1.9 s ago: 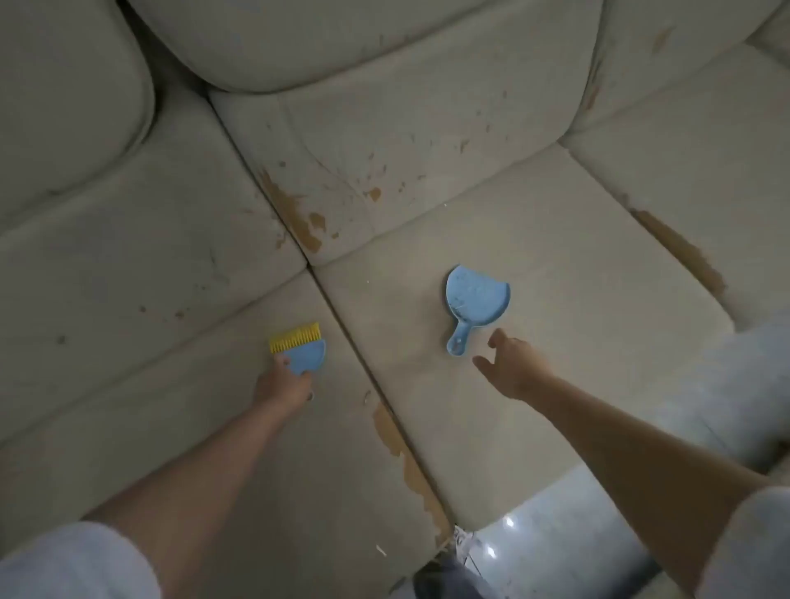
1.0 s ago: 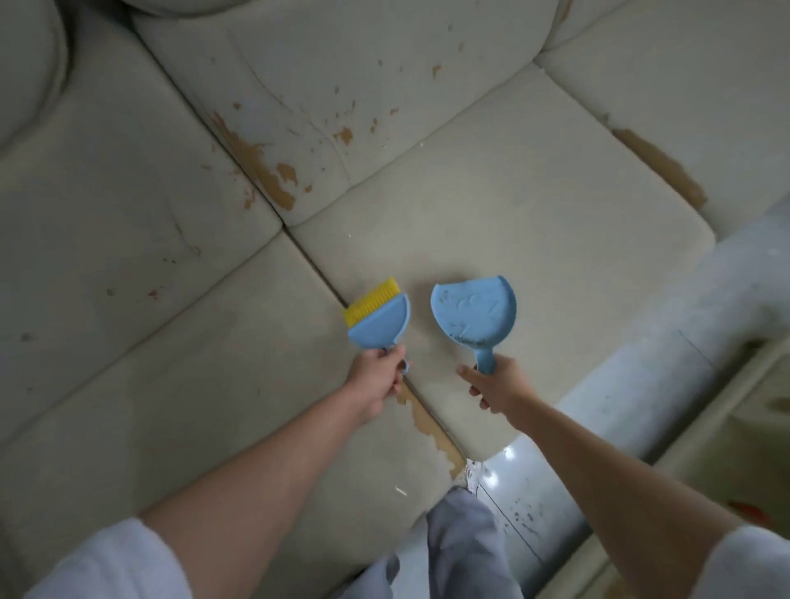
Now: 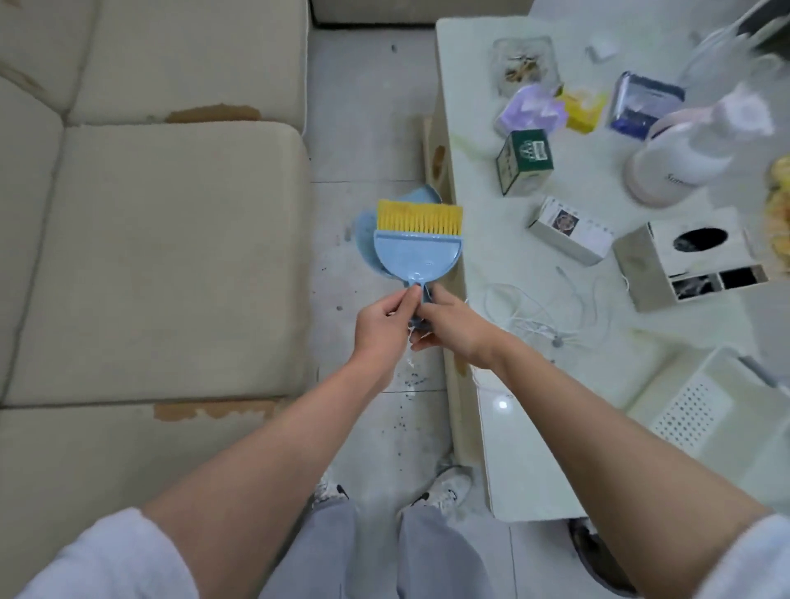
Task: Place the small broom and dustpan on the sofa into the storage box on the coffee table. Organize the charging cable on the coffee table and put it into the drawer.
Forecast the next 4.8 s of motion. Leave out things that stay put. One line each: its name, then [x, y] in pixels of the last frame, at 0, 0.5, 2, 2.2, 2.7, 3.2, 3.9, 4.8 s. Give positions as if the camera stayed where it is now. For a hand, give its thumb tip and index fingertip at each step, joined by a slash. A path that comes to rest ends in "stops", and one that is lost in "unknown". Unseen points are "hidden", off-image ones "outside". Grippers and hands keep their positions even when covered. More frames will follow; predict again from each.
small blue brush with yellow bristles: [418, 243] [526, 213] [707, 411] [704, 412] [747, 434] stops
small blue dustpan: [377, 241] [512, 193] [718, 414] [715, 417] [755, 439] [756, 449] stops
white plastic storage basket: [710, 420] [710, 420] [683, 427] [680, 431] [716, 453] [724, 463] stops
white charging cable bundle: [543, 317] [543, 317] [543, 317] [543, 317] [543, 317] [543, 317] [545, 327] [559, 326]
white carton with brown emblem: [571, 230] [571, 230] [571, 230] [571, 230] [571, 230] [571, 230] [571, 230] [589, 217]
left hand: [416, 289]/[426, 297] [548, 267]/[530, 254] [671, 416]/[684, 384] [687, 403]/[701, 384] [740, 405]/[736, 384] [629, 300]/[629, 297] [521, 302]/[516, 291] [595, 170]/[598, 179]
right hand: [414, 310]/[405, 306] [555, 274]/[537, 270] [760, 439]/[772, 437] [753, 448]/[785, 455] outside [675, 334]/[676, 330] [548, 302]/[546, 313] [610, 221]/[613, 234]

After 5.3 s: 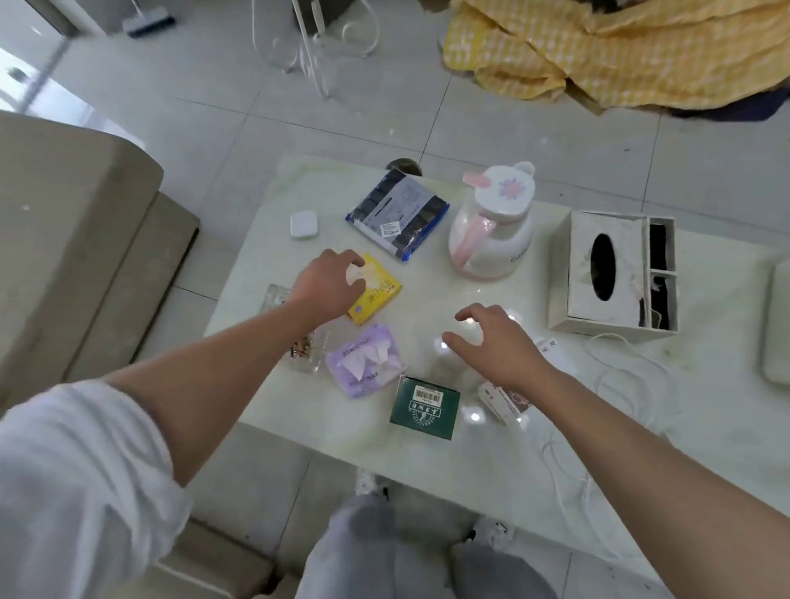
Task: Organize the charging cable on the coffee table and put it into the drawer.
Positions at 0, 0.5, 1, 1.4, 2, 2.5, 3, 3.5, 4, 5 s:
white charging cable bundle: [611, 426] [611, 426] [611, 426] [611, 426] [587, 449] [597, 490] [639, 522] [566, 471] [565, 540] [517, 545]
small white charger plug: [304, 224] [311, 229] [364, 244] [488, 353] hidden hidden [675, 554] [600, 568] [547, 577] [490, 574]
white carton with brown emblem: [512, 395] [512, 395] [512, 395] [520, 382] [523, 374] stops
cream wooden drawer: hidden hidden hidden hidden hidden hidden hidden hidden outside [587, 532]
left hand: [361, 281]/[361, 265] [306, 243]/[318, 214] [370, 262]/[371, 238] [500, 375]/[494, 337] [658, 475]/[628, 422] [661, 536]/[656, 527] [733, 553]/[710, 551] [601, 466]/[568, 431] [590, 589]/[587, 579] [514, 573]/[511, 579]
right hand: [444, 333]/[455, 318] [414, 305]/[426, 290] [426, 333]/[429, 292] [549, 373]/[558, 348] [624, 485]/[639, 464] [637, 538]/[634, 482] [729, 548]/[723, 552] [612, 492]/[629, 494] [611, 582]/[607, 579] [540, 516]/[555, 510]

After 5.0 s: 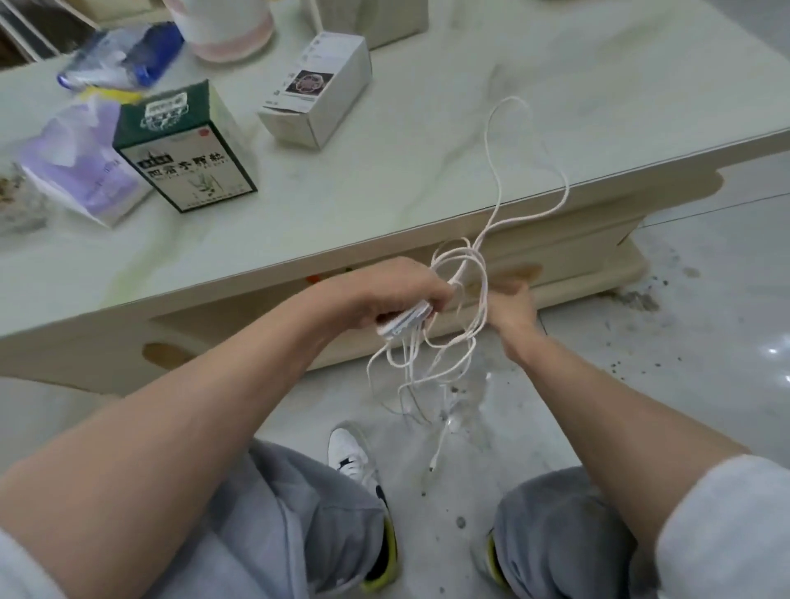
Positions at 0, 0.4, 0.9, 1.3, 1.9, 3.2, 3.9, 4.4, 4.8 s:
white charging cable bundle: [444, 309] [426, 300] [451, 319] [492, 268] [569, 220] [493, 308] [501, 302] hidden hidden
small white charger plug: [402, 321] [385, 319] [414, 307] [474, 219] [517, 187] [461, 346] [461, 346] hidden hidden
cream wooden drawer: [525, 272] [516, 281] [551, 342] [550, 341] [550, 341] [550, 341] [548, 331] [515, 278] [507, 280]
left hand: [437, 307]/[434, 310] [426, 300]/[414, 305] [459, 299]/[448, 306] [516, 199]/[508, 209] [548, 177]/[550, 181] [479, 309]/[480, 302] [495, 220]/[497, 176] [470, 178]/[481, 190] [474, 185]/[476, 192]
right hand: [471, 296]/[487, 286] [470, 295]/[491, 300] [518, 350]/[525, 378] [459, 371]/[454, 329] [540, 246]/[544, 244] [551, 297]/[550, 288] [561, 303]/[578, 343] [522, 233]/[497, 259] [498, 231]/[490, 247]

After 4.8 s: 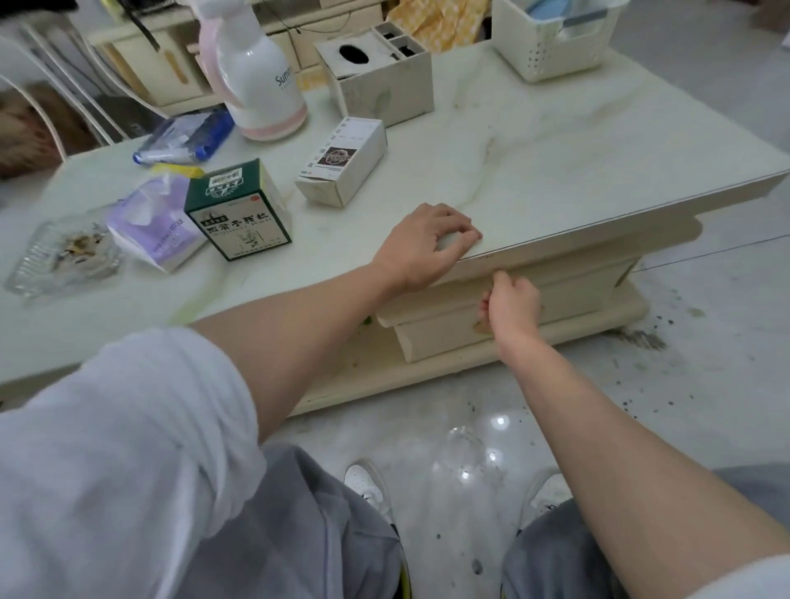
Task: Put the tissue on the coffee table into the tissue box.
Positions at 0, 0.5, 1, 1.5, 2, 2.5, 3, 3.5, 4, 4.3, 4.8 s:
white carton with brown emblem: [342, 161] [342, 161] [342, 161] [325, 138] [323, 149] [250, 111] stops
cream wooden drawer: [506, 315] [477, 336] hidden hidden hidden hidden hidden hidden hidden hidden hidden
purple tissue pack: [156, 221] [156, 221] [156, 221] [156, 221] [181, 221] [170, 107] [289, 28] [356, 27] [347, 27] [347, 27] [434, 13]
marble-patterned tissue box with compartments: [375, 75] [375, 75] [375, 75] [375, 75] [375, 75] [375, 75] [371, 53] [369, 28] [361, 32] [366, 50] [450, 15]
left hand: [472, 235]/[475, 240] [400, 238]/[406, 223] [301, 81]/[310, 82] [239, 105]/[238, 104] [168, 185]/[158, 184] [148, 80]/[133, 89] [260, 20]/[267, 36] [332, 26]/[333, 35] [310, 1]/[336, 44] [337, 51]/[330, 57] [416, 27]/[409, 27]
right hand: [497, 273]/[490, 286] [408, 208]/[413, 214] [336, 96]/[339, 100] [306, 91]/[324, 98] [320, 137]/[329, 127] [294, 44]/[294, 52] [326, 40]/[344, 40] outside [347, 7]/[343, 23] [375, 61]/[368, 68] [455, 40]/[460, 47]

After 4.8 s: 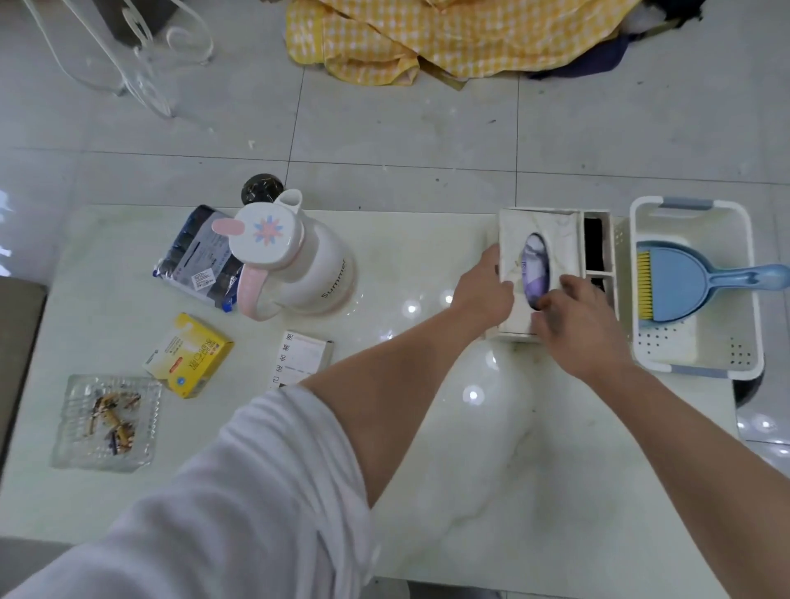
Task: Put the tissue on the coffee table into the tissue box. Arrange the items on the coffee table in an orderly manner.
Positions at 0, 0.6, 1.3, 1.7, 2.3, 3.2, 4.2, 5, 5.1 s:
white carton with brown emblem: [300, 361] [300, 361] [300, 361] [300, 361] [300, 361] [296, 357] [306, 275] stops
white and pink thermos jug: [291, 258] [291, 258] [336, 258] [453, 248] [443, 255] stops
green medicine box: [269, 482] [269, 482] [269, 482] [269, 482] [269, 482] [294, 443] [353, 276] stops
small yellow box: [189, 354] [189, 354] [189, 354] [189, 354] [189, 354] [189, 354] [219, 342] [256, 333] [256, 333]
left hand: [504, 285]/[501, 249] [264, 187]/[274, 150] [331, 265]/[331, 189] [451, 265]/[461, 191] [312, 295]/[307, 246] [273, 359]/[276, 348] [237, 355]/[194, 316] [60, 378]/[60, 384] [72, 398]/[74, 407]
right hand: [541, 322]/[547, 314] [302, 304]/[308, 317] [298, 290]/[308, 300] [413, 291]/[408, 287] [388, 338]/[435, 340] [284, 422]/[284, 442] [264, 334]/[269, 345] [119, 413]/[150, 415] [109, 420]/[152, 416]

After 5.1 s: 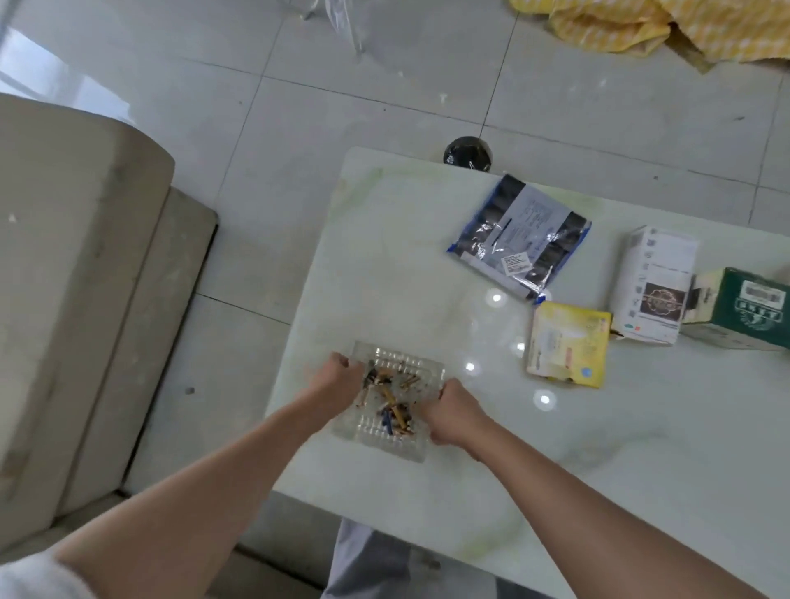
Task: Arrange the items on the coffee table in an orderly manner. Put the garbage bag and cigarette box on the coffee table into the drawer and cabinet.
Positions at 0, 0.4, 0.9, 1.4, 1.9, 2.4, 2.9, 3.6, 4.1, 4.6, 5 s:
square glass ashtray: [390, 400] [380, 315] [375, 205] stops
left hand: [354, 365]/[350, 373] [344, 299]/[344, 288] [341, 184]/[339, 178] [427, 207]/[428, 186] outside unknown
right hand: [409, 403]/[428, 402] [408, 320]/[427, 320] [418, 216]/[430, 210] [432, 262]/[429, 271] outside unknown

